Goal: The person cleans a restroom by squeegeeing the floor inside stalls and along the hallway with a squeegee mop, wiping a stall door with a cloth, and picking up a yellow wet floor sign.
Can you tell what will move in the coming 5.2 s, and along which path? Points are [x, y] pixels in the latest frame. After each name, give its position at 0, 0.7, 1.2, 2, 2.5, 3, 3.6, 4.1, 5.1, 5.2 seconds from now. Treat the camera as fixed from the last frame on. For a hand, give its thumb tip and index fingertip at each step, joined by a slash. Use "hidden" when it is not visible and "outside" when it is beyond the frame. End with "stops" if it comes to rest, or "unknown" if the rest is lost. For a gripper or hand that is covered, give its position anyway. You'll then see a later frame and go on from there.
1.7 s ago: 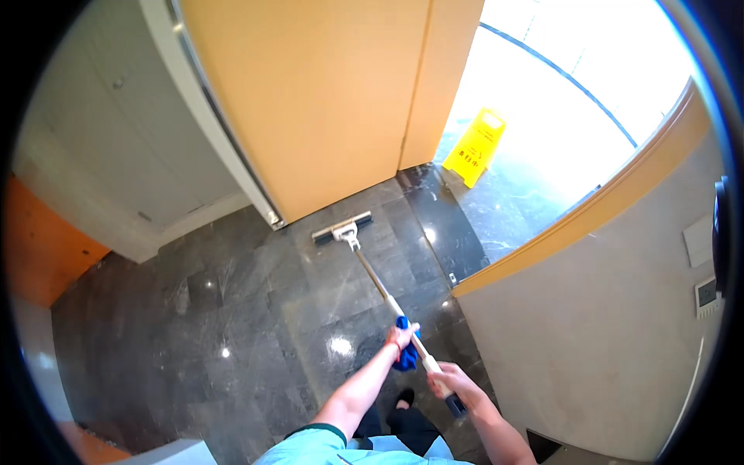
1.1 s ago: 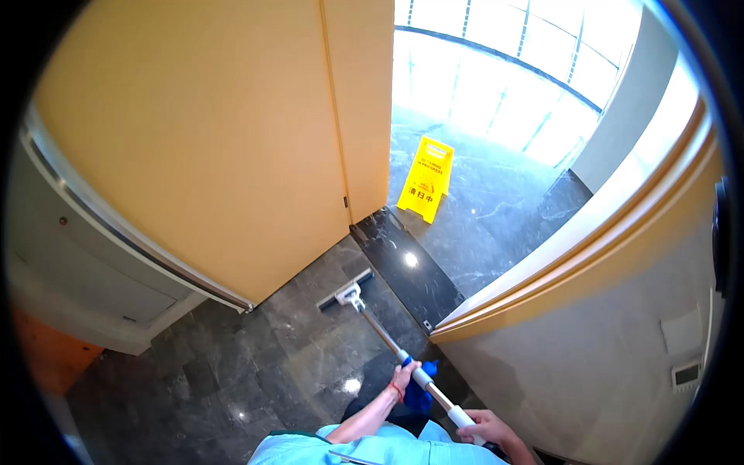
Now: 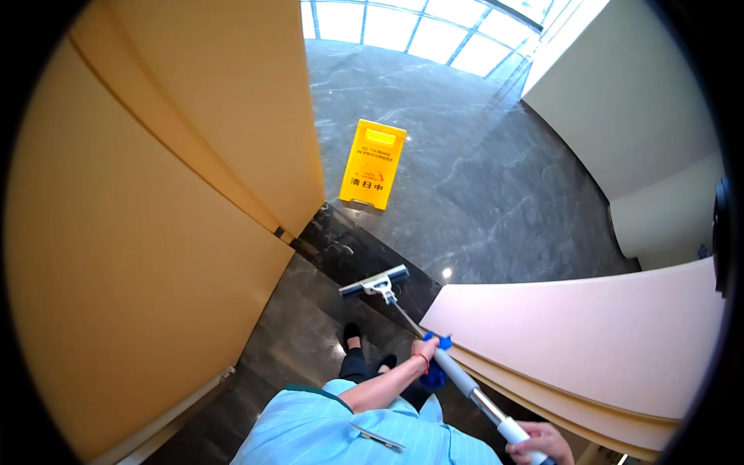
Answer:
long-handled squeegee mop: [421, 335] [434, 272] [514, 260] [525, 171] [571, 101] [465, 14] outside outside outside outside
blue cleaning cloth: [435, 370] [407, 294] [470, 296] [384, 164] [368, 141] [334, 81] [303, 36] [278, 28] [226, 10] [221, 11]
yellow wet floor sign: [373, 165] [373, 165] [373, 165] [373, 157] [364, 150] [337, 92] [301, 54] [270, 53] [217, 30] [214, 30]
left hand: [441, 341]/[436, 346] [406, 262]/[403, 270] [484, 262]/[478, 278] [373, 141]/[373, 149] [353, 124]/[355, 128] [324, 69]/[325, 77] [293, 29]/[292, 36] [268, 24]/[263, 33] [223, 8]/[219, 14] [219, 8]/[216, 15]
right hand: [521, 447]/[508, 432] [510, 290]/[514, 286] [576, 241]/[581, 240] [546, 172]/[547, 171] [542, 107]/[540, 105] [468, 10]/[465, 8] outside outside outside outside

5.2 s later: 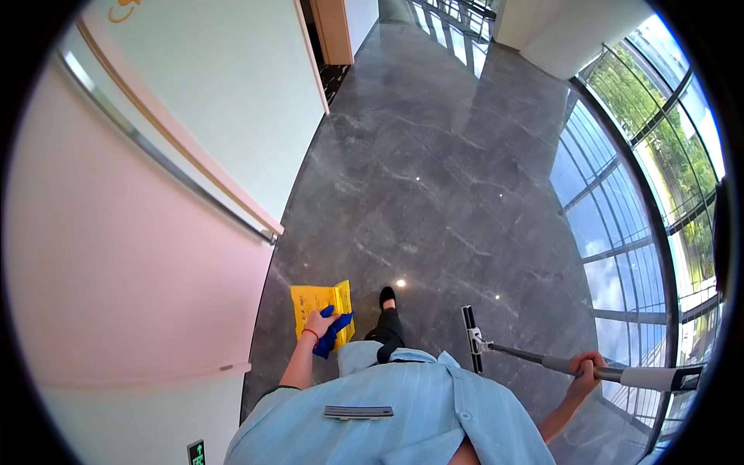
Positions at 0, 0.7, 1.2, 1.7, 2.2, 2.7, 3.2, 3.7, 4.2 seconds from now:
long-handled squeegee mop: [551, 363] [542, 146] [509, 79] [484, 35] [437, 7] outside [341, 15] [338, 15] [327, 4]
blue cleaning cloth: [330, 332] [369, 180] [384, 124] [380, 108] [351, 91] [398, 35] [350, 35] [352, 31] [340, 18]
yellow wet floor sign: [322, 309] [369, 154] [374, 112] [376, 100] [374, 94] [364, 96] stops
left hand: [338, 319]/[330, 313] [379, 168]/[372, 166] [389, 116]/[383, 119] [384, 103]/[379, 106] [366, 86]/[362, 89] [390, 26]/[398, 32] [336, 39]/[338, 38] [336, 35]/[342, 37] [329, 20]/[332, 20]
right hand: [585, 361]/[583, 363] [572, 136]/[571, 138] [531, 66]/[530, 66] [502, 20]/[501, 21] outside outside outside outside outside

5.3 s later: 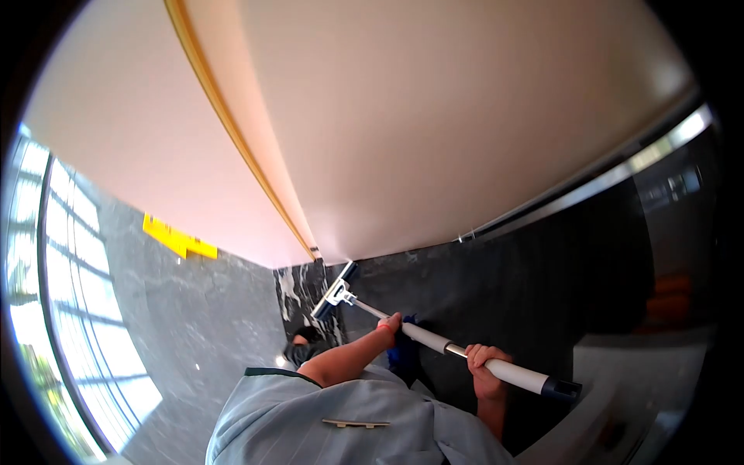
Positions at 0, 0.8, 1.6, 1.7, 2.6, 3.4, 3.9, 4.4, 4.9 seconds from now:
long-handled squeegee mop: [418, 334] [499, 340] [516, 390] [523, 388] [543, 424] [562, 420] stops
blue cleaning cloth: [403, 346] [484, 350] [495, 395] [498, 395] outside [478, 441] outside outside outside
left hand: [403, 311]/[406, 319] [475, 324]/[475, 331] [489, 374]/[486, 378] [497, 373]/[493, 376] unknown
right hand: [473, 365]/[482, 367] [558, 356]/[562, 354] [563, 403]/[566, 402] [567, 398]/[570, 396] [566, 406]/[569, 403] [589, 409]/[591, 403] [602, 395]/[603, 395] [598, 391]/[599, 390] [609, 392]/[609, 391]

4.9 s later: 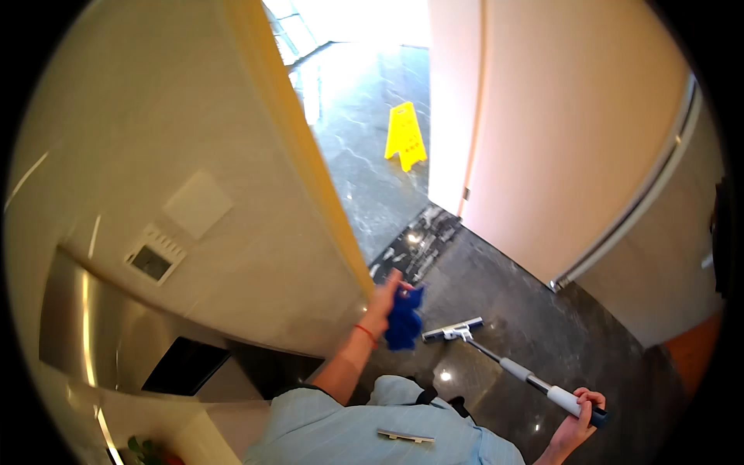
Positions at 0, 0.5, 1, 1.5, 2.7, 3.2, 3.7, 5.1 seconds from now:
long-handled squeegee mop: [509, 365] [497, 393] [504, 343] [534, 358] [449, 437] [573, 452] [585, 453] [606, 417]
blue cleaning cloth: [403, 317] [475, 420] [488, 386] [517, 392] [420, 454] outside outside [597, 443]
left hand: [398, 273]/[410, 291] [497, 394]/[491, 405] [501, 354]/[492, 360] [532, 370]/[520, 372] [422, 429]/[411, 436] [555, 450]/[550, 456] [571, 450]/[568, 455] [605, 424]/[597, 428]
right hand: [588, 400]/[588, 398] outside [541, 436]/[544, 432] [570, 448]/[574, 445] [526, 452]/[527, 450] [644, 445]/[642, 447] unknown

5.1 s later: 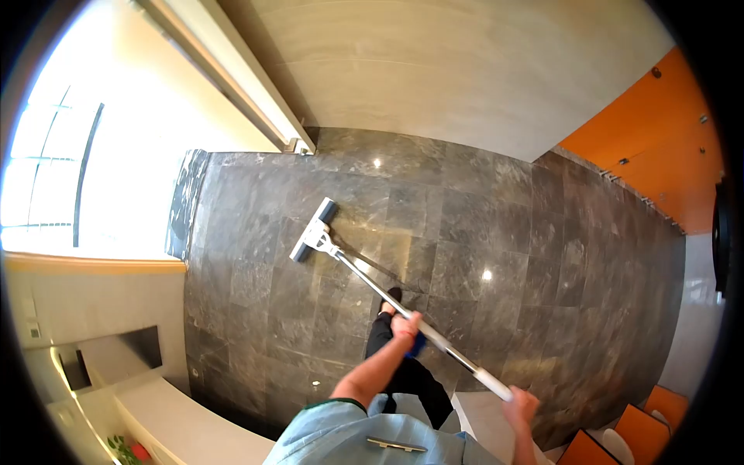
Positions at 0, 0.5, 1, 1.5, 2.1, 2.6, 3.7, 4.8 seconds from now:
long-handled squeegee mop: [399, 308] [400, 249] [497, 318] [433, 210] [575, 299] [551, 324] [622, 298] [566, 349]
blue cleaning cloth: [416, 344] [407, 288] [500, 371] [426, 247] [576, 335] [537, 345] [624, 317] [538, 369]
left hand: [419, 312]/[412, 317] [408, 256]/[407, 264] [517, 336]/[507, 342] [436, 217]/[423, 227] [582, 301]/[572, 312] [528, 317]/[521, 328] [616, 294]/[610, 304] [528, 351]/[532, 352]
right hand: [507, 398]/[510, 394] [498, 344]/[509, 336] [571, 438]/[578, 431] [510, 301]/[520, 300] [650, 372]/[654, 366] [643, 333]/[643, 327] [692, 288]/[691, 283] [634, 316]/[633, 317]

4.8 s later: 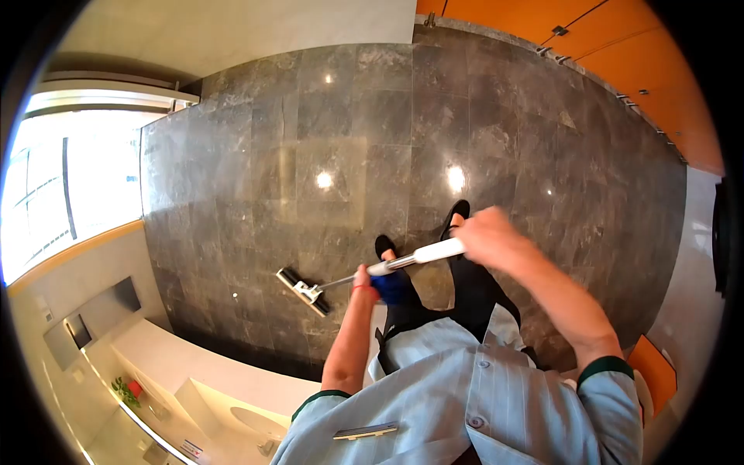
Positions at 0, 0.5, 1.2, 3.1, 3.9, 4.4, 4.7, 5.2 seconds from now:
long-handled squeegee mop: [374, 270] [530, 181] [414, 82] [448, 222] [339, 270] [347, 270] [462, 252] [359, 296]
blue cleaning cloth: [388, 287] [545, 228] [401, 120] [385, 271] [275, 294] [276, 286] [416, 242] [302, 293]
left hand: [369, 262]/[379, 265] [533, 186]/[524, 196] [400, 86]/[392, 100] [419, 272]/[410, 255] [308, 303]/[305, 289] [306, 298]/[303, 285] [441, 261]/[437, 248] [324, 315]/[324, 303]
right hand: [472, 244]/[472, 245] [649, 260]/[651, 250] [503, 113]/[500, 108] [349, 349]/[350, 359] [230, 349]/[233, 354] [229, 328]/[227, 333] [354, 265]/[346, 270] [234, 318]/[228, 323]

